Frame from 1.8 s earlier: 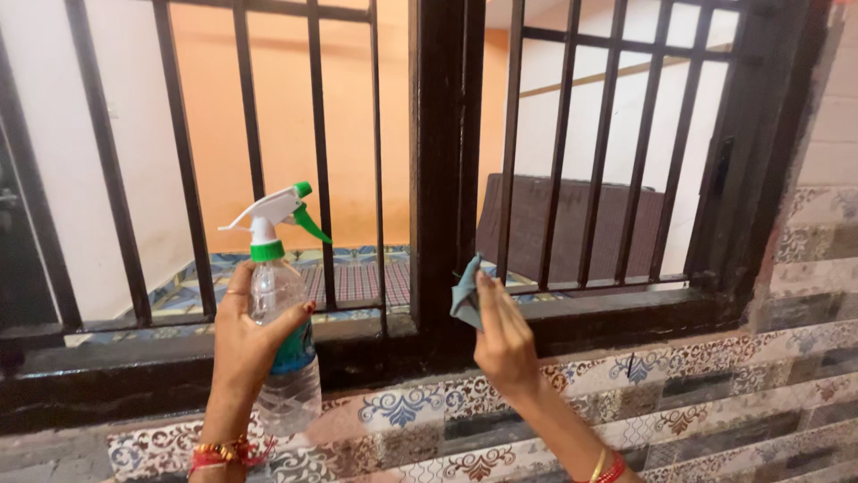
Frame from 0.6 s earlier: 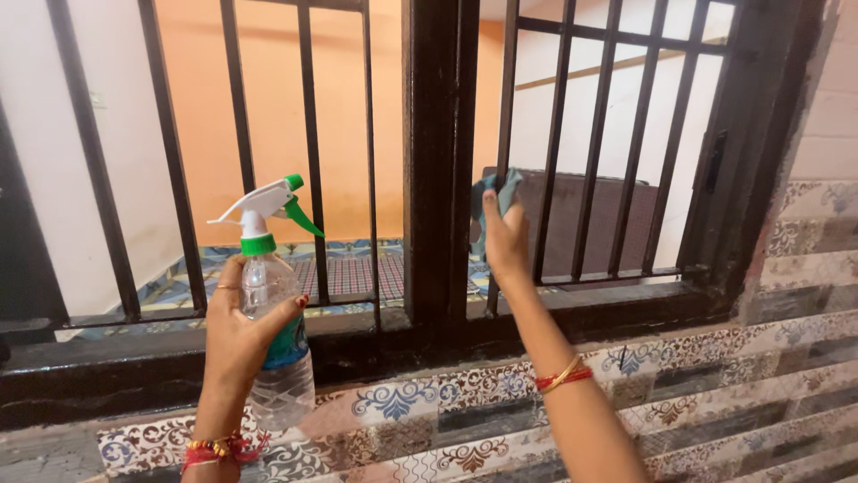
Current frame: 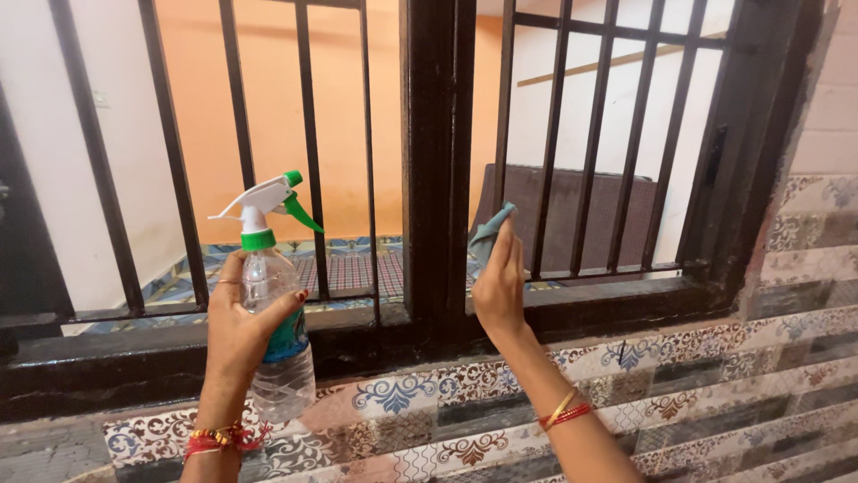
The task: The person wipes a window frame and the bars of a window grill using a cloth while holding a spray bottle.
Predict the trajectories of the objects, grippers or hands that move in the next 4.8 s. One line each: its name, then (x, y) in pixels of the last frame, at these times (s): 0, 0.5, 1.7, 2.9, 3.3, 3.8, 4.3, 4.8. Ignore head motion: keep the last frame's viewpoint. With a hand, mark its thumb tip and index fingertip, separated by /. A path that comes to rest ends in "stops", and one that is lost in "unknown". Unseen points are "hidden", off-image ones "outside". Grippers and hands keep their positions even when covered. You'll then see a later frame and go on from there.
blue-grey cloth: (488, 236) (488, 281) (437, 139) (423, 297) (430, 297) (377, 107) (372, 214) (377, 257)
right hand: (489, 245)/(505, 215) (468, 316)/(465, 294) (396, 161)/(393, 112) (391, 322)/(396, 310) (398, 315)/(399, 302) (355, 106)/(378, 34) (371, 233)/(370, 214) (378, 286)/(384, 248)

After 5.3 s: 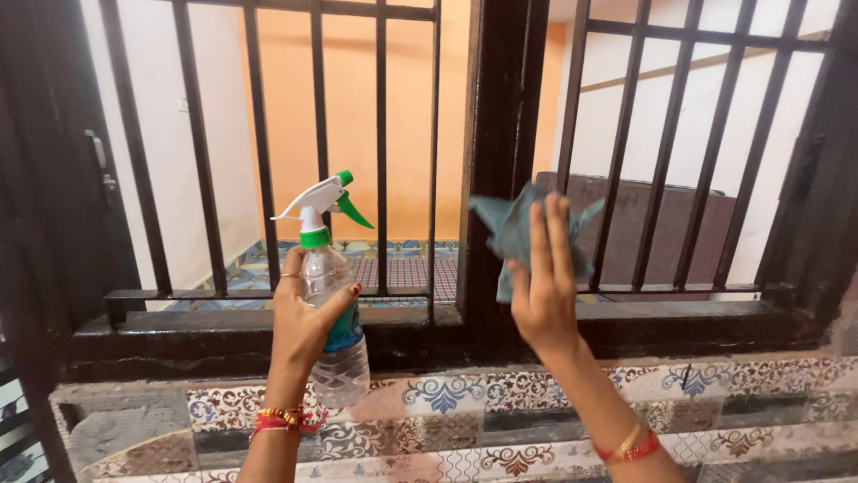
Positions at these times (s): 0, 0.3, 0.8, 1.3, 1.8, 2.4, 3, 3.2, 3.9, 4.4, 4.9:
clear spray bottle with green and white nozzle: (328, 295) (329, 296) (328, 294) (330, 293) (313, 296) (194, 299) (185, 300) (175, 304) (185, 299) stops
blue-grey cloth: (528, 236) (510, 160) (481, 302) (502, 158) (519, 162) (532, 176) (393, 312) (325, 312) (287, 308) (406, 313) (429, 315)
left hand: (356, 286)/(328, 252) (355, 287)/(327, 250) (357, 286)/(330, 251) (357, 287)/(330, 250) (335, 289)/(308, 252) (216, 292)/(182, 252) (196, 296)/(174, 251) (184, 303)/(167, 257) (201, 299)/(168, 249) (218, 301)/(183, 256) (215, 298)/(190, 270)
right hand: (511, 253)/(530, 208) (473, 180)/(504, 123) (458, 340)/(447, 312) (463, 204)/(457, 157) (473, 190)/(510, 133) (486, 203)/(522, 148) (402, 341)/(385, 307) (326, 331)/(317, 310) (270, 357)/(243, 311) (383, 353)/(388, 306) (414, 342)/(416, 307)

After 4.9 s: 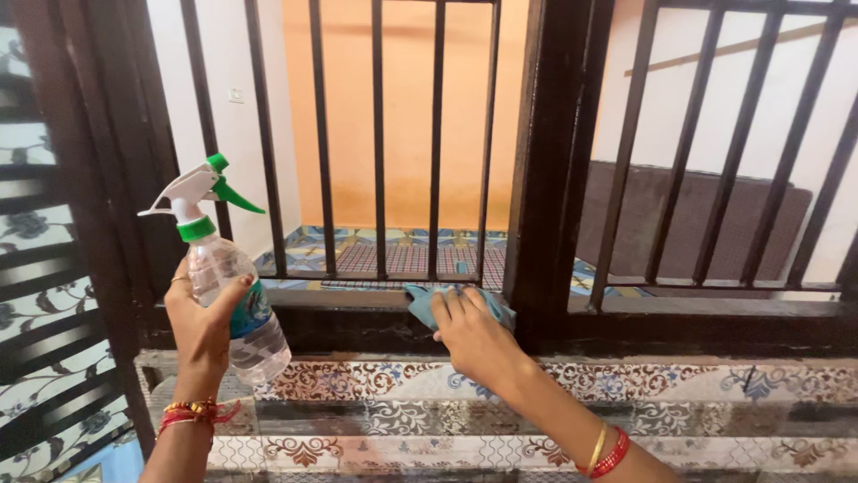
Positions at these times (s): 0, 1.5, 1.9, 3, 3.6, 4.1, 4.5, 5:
clear spray bottle with green and white nozzle: (225, 279) (280, 278) (281, 281) (277, 279) (281, 280) (278, 281) (280, 280) (315, 293)
blue-grey cloth: (453, 305) (445, 67) (454, 188) (375, 108) (329, 214) (345, 274) (431, 294) (506, 283)
left hand: (247, 278)/(227, 252) (282, 282)/(289, 253) (283, 283)/(289, 255) (281, 283)/(287, 256) (283, 284)/(291, 256) (282, 284)/(290, 259) (286, 286)/(290, 260) (325, 298)/(306, 249)
right hand: (437, 331)/(440, 296) (414, 60)/(404, 30) (399, 204)/(421, 216) (400, 130)/(373, 93) (338, 224)/(317, 216) (378, 291)/(354, 281) (457, 305)/(441, 298) (544, 304)/(515, 289)

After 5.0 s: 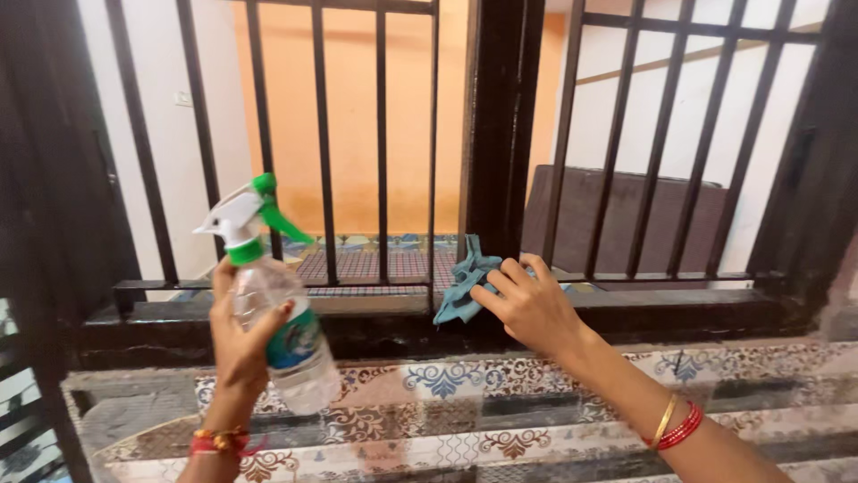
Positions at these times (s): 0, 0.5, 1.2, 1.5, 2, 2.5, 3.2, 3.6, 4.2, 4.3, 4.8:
clear spray bottle with green and white nozzle: (275, 305) (336, 279) (332, 288) stops
blue-grey cloth: (469, 284) (523, 245) (588, 88) (573, 162) (573, 260) (584, 266) (677, 286) (618, 311) (647, 313) (680, 315) (678, 312)
left hand: (287, 309)/(263, 259) (353, 278)/(336, 248) (343, 283)/(334, 266) stops
right hand: (505, 303)/(478, 290) (545, 247)/(542, 234) (583, 127)/(571, 137) (569, 206)/(554, 190) (595, 295)/(559, 283) (589, 290)/(586, 250) (696, 313)/(678, 291) (590, 311)/(585, 296) (619, 303)/(614, 293) (651, 297)/(650, 295) (649, 291)/(652, 318)

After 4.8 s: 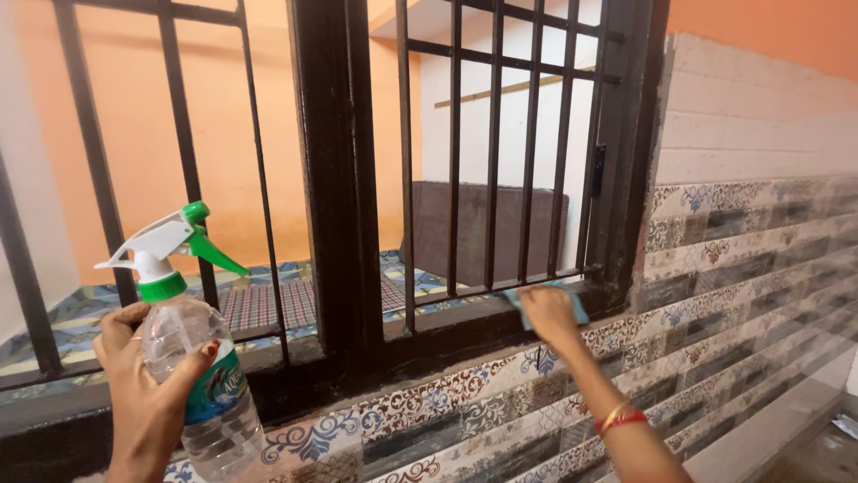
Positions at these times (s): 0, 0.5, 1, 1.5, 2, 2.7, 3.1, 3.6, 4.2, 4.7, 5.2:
blue-grey cloth: (546, 305) (464, 332) (562, 300) (523, 120) (515, 209) (512, 259) (501, 269) (503, 303) (503, 319) (461, 295) (436, 335)
right hand: (521, 291)/(528, 314) (456, 337)/(436, 321) (574, 283)/(573, 272) (539, 124)/(531, 95) (521, 227)/(510, 216) (533, 282)/(513, 271) (512, 290)/(499, 284) (513, 286)/(501, 280) (520, 311)/(508, 285) (476, 299)/(461, 288) (447, 332)/(431, 322)

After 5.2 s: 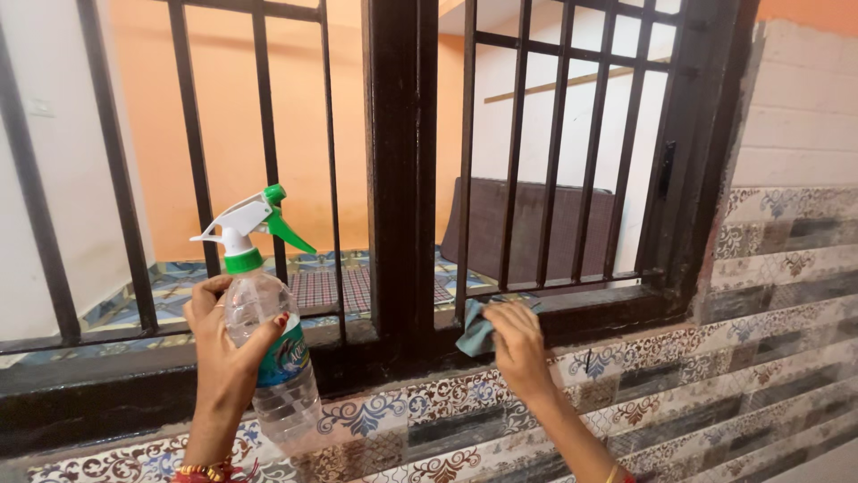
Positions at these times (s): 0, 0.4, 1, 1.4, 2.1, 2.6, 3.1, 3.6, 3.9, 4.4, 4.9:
blue-grey cloth: (483, 325) (482, 321) (596, 298) (546, 316) (445, 107) (440, 193) (446, 285) (417, 331) (380, 336) (378, 140) (396, 230)
right hand: (494, 323)/(478, 312) (476, 325)/(468, 309) (584, 295)/(581, 288) (548, 329)/(533, 308) (449, 113)/(464, 80) (428, 215)/(428, 195) (459, 330)/(448, 294) (433, 362)/(406, 335) (373, 364)/(357, 340) (353, 172)/(357, 153) (368, 270)/(365, 265)

